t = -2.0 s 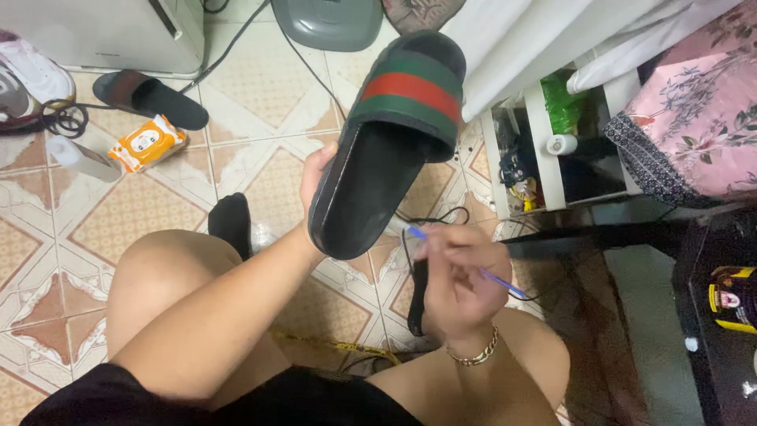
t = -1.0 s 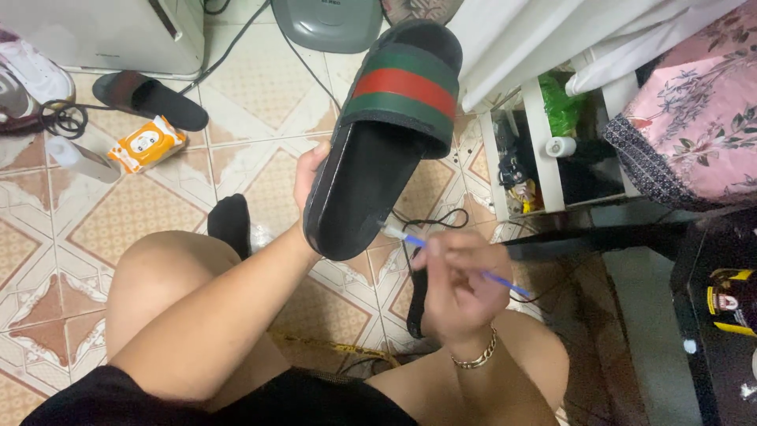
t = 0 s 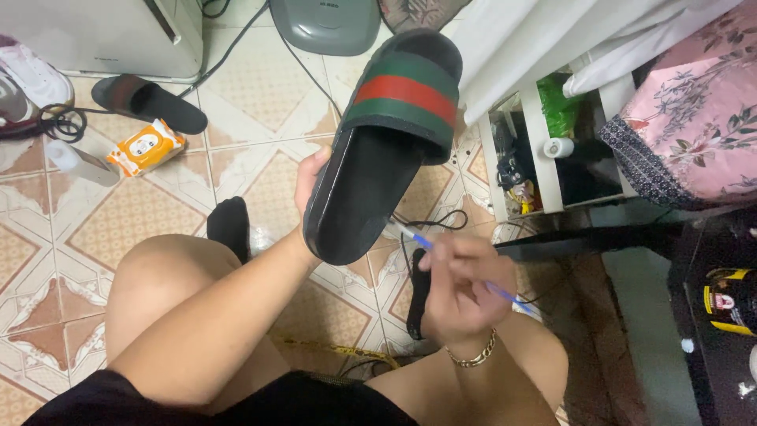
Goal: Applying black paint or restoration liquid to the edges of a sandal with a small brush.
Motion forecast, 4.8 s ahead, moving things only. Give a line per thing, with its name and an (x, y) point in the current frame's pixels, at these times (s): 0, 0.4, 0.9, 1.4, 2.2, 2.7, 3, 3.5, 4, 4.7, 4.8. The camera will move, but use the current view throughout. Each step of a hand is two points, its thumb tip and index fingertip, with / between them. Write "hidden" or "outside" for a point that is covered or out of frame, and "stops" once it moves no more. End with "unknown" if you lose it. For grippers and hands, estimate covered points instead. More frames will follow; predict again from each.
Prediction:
black slide sandal with green and red strap: (383, 147) (385, 150) (390, 158) (390, 162) (393, 181) (375, 173) (361, 139) (337, 134) (351, 125) (379, 185) (386, 184)
small blue paintbrush: (459, 267) (456, 268) (481, 248) (467, 269) (544, 212) (529, 216) (473, 226) (443, 231) (564, 240) outside outside
left hand: (322, 147)/(380, 145) (325, 147)/(382, 144) (330, 150)/(388, 153) (331, 153)/(388, 155) (356, 158)/(399, 186) (350, 152)/(389, 163) (320, 147)/(384, 130) (300, 156)/(363, 132) (312, 152)/(369, 134) (328, 152)/(398, 181) (326, 147)/(413, 180)
right hand: (438, 251)/(454, 252) (430, 250)/(447, 260) (454, 233)/(474, 240) (441, 249)/(462, 256) (565, 184)/(524, 154) (491, 190)/(474, 176) (453, 199)/(439, 185) (420, 210)/(400, 197) (579, 259)/(566, 206) outside outside

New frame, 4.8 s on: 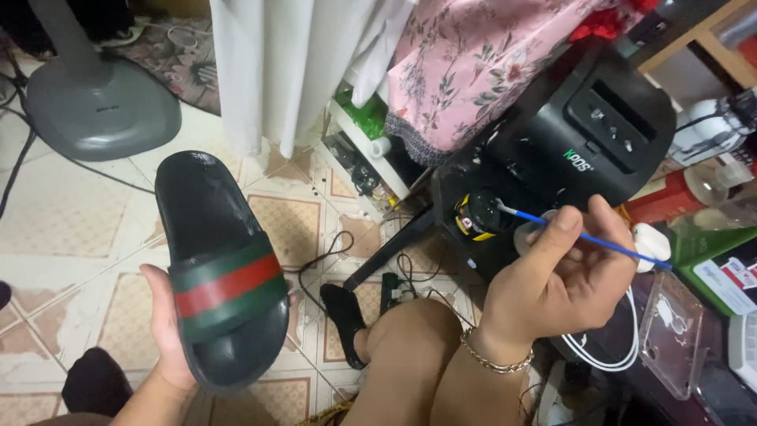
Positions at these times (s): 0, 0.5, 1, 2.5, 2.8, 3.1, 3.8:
black slide sandal with green and red strap: (221, 266) (205, 261) (195, 247) stops
small blue paintbrush: (583, 235) (534, 252) (294, 302) (272, 291) (272, 280) stops
left hand: (137, 268)/(245, 248) (121, 267)/(219, 234) (113, 262)/(203, 223) (117, 261)/(208, 226) (120, 260)/(216, 227) (123, 258)/(213, 224) (126, 257)/(211, 225)
right hand: (574, 216)/(591, 212) (555, 279)/(536, 270) (280, 296)/(296, 297) (257, 288)/(258, 290) (259, 276)/(254, 279) stops

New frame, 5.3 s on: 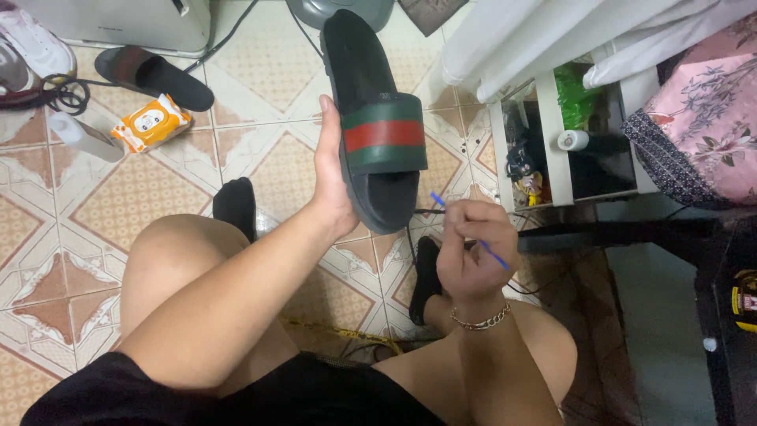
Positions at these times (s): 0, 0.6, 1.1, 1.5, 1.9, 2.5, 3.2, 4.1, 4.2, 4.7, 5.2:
black slide sandal with green and red strap: (374, 123) (374, 119) (377, 121) (380, 120) (380, 120) (378, 120) (381, 121) (389, 132) (390, 130) (391, 129) (383, 122)
small blue paintbrush: (466, 227) (474, 240) (479, 235) (475, 244) (480, 230) (472, 240) (470, 233) (459, 236) (466, 237) (470, 240) (477, 233)
left hand: (314, 96)/(394, 111) (313, 95)/(389, 105) (313, 94)/(393, 105) (316, 94)/(398, 109) (317, 95)/(396, 106) (316, 95)/(396, 107) (318, 98)/(399, 112) (330, 107)/(404, 123) (331, 107)/(404, 123) (329, 111)/(404, 123) (329, 116)/(402, 116)
right hand: (453, 213)/(466, 223) (458, 223)/(477, 232) (463, 221)/(484, 232) (463, 227)/(483, 240) (467, 217)/(488, 232) (454, 226)/(476, 238) (455, 223)/(473, 234) (451, 225)/(474, 236) (447, 224)/(469, 234) (448, 221)/(468, 232) (455, 214)/(475, 225)

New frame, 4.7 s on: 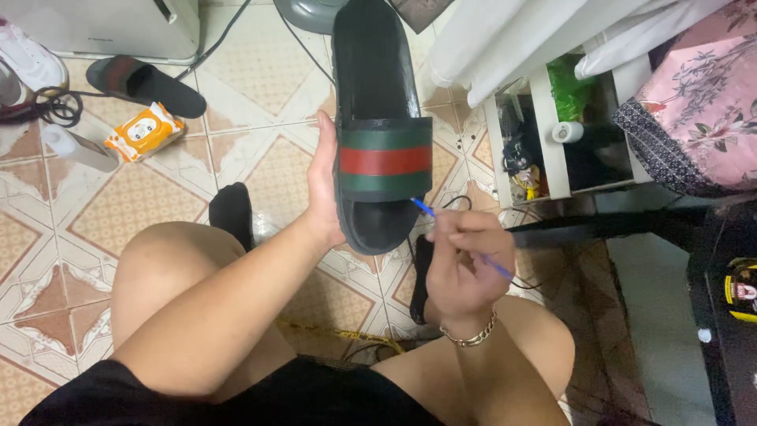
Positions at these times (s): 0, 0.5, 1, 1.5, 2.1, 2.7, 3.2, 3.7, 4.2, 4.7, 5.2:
black slide sandal with green and red strap: (380, 130) (372, 123) (385, 116) (438, 193) (452, 191) (464, 192) (464, 198) (466, 205) stops
small blue paintbrush: (461, 238) (469, 230) (655, 341) outside (670, 348) (474, 288) (500, 305) (482, 316) (504, 319) (484, 336) (481, 339)
left hand: (317, 114)/(393, 124) (317, 119)/(390, 116) (318, 118)/(404, 112) (383, 201)/(423, 201) (378, 203)/(426, 206) (376, 199)/(424, 205) (376, 204)/(419, 216) (377, 204)/(427, 223) stops
right hand: (440, 220)/(459, 231) (446, 213)/(467, 223) (666, 308)/(708, 341) outside outside (446, 278)/(480, 282) (456, 295)/(485, 301) (465, 312)/(490, 311) (473, 312)/(508, 312) (443, 331)/(485, 337) (451, 337)/(491, 346)

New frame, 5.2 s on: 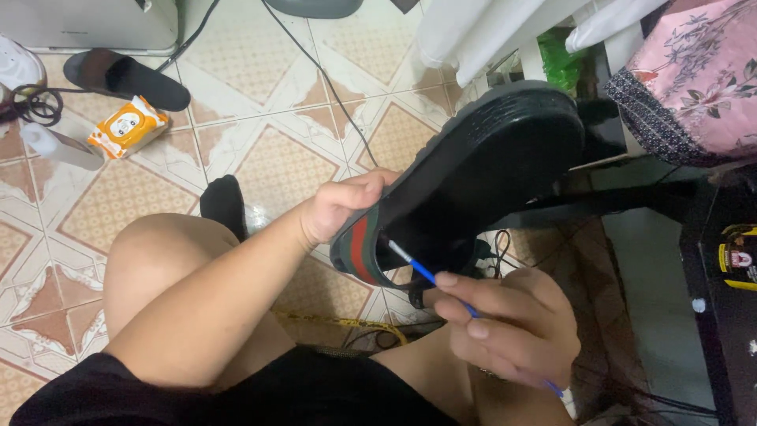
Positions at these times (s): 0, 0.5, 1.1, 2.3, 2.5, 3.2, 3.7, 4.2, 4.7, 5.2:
black slide sandal with green and red strap: (457, 185) (458, 174) (454, 170) (445, 172) (443, 161) (441, 162) (444, 164) (438, 163) (439, 159) (444, 183)
small blue paintbrush: (474, 312) (496, 280) (522, 268) (466, 257) (527, 255) (476, 256) (503, 261) (486, 247) (510, 241) (479, 241)
left hand: (372, 189)/(422, 203) (370, 182)/(421, 195) (370, 179)/(422, 193) (368, 177)/(413, 191) (366, 169)/(416, 186) (365, 165)/(412, 189) (371, 166)/(415, 190) (369, 163)/(408, 194) (372, 161)/(417, 185) (384, 186)/(426, 185)
right hand: (445, 313)/(483, 318) (469, 266)/(504, 272) (487, 255)/(515, 254) (434, 244)/(458, 256) (502, 245)/(525, 244) (472, 251)/(492, 251) (480, 241)/(510, 247) (453, 240)/(476, 247) (517, 250)/(524, 236) (446, 229)/(460, 245)

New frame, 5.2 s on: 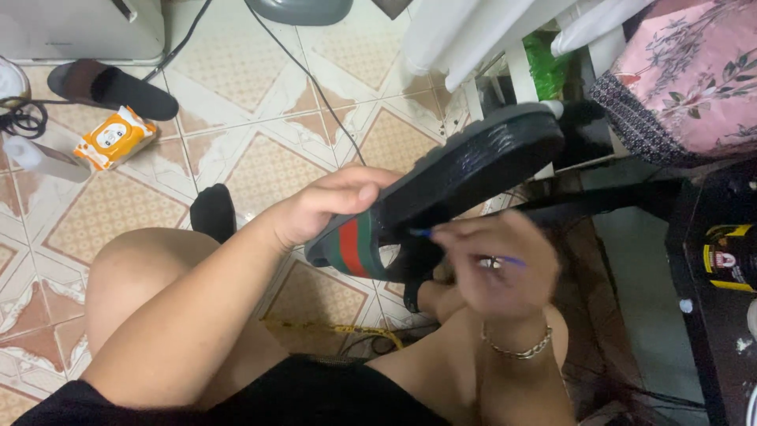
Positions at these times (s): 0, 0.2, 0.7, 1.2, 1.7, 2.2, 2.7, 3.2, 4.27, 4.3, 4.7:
black slide sandal with green and red strap: (432, 189) (429, 180) (428, 174) (425, 176) (423, 175) (425, 175) (424, 161) (424, 166) (373, 144) (370, 141) (345, 146)
small blue paintbrush: (466, 246) (456, 250) (489, 241) (452, 244) (482, 234) (462, 235) (484, 243) (505, 256) (660, 291) (683, 304) outside
left hand: (371, 193)/(415, 191) (363, 186)/(411, 194) (365, 183)/(409, 190) (374, 182)/(416, 197) (375, 179)/(419, 189) (376, 182)/(420, 190) (364, 165)/(407, 188) (356, 160)/(410, 198) (315, 121)/(386, 133) (310, 120)/(381, 130) (296, 116)/(356, 128)
right hand: (434, 235)/(447, 251) (443, 238)/(455, 247) (458, 222)/(471, 227) (441, 227)/(451, 241) (463, 210)/(471, 223) (434, 225)/(448, 236) (477, 220)/(492, 236) (476, 227)/(505, 241) (690, 287)/(694, 299) (707, 300)/(715, 310) outside

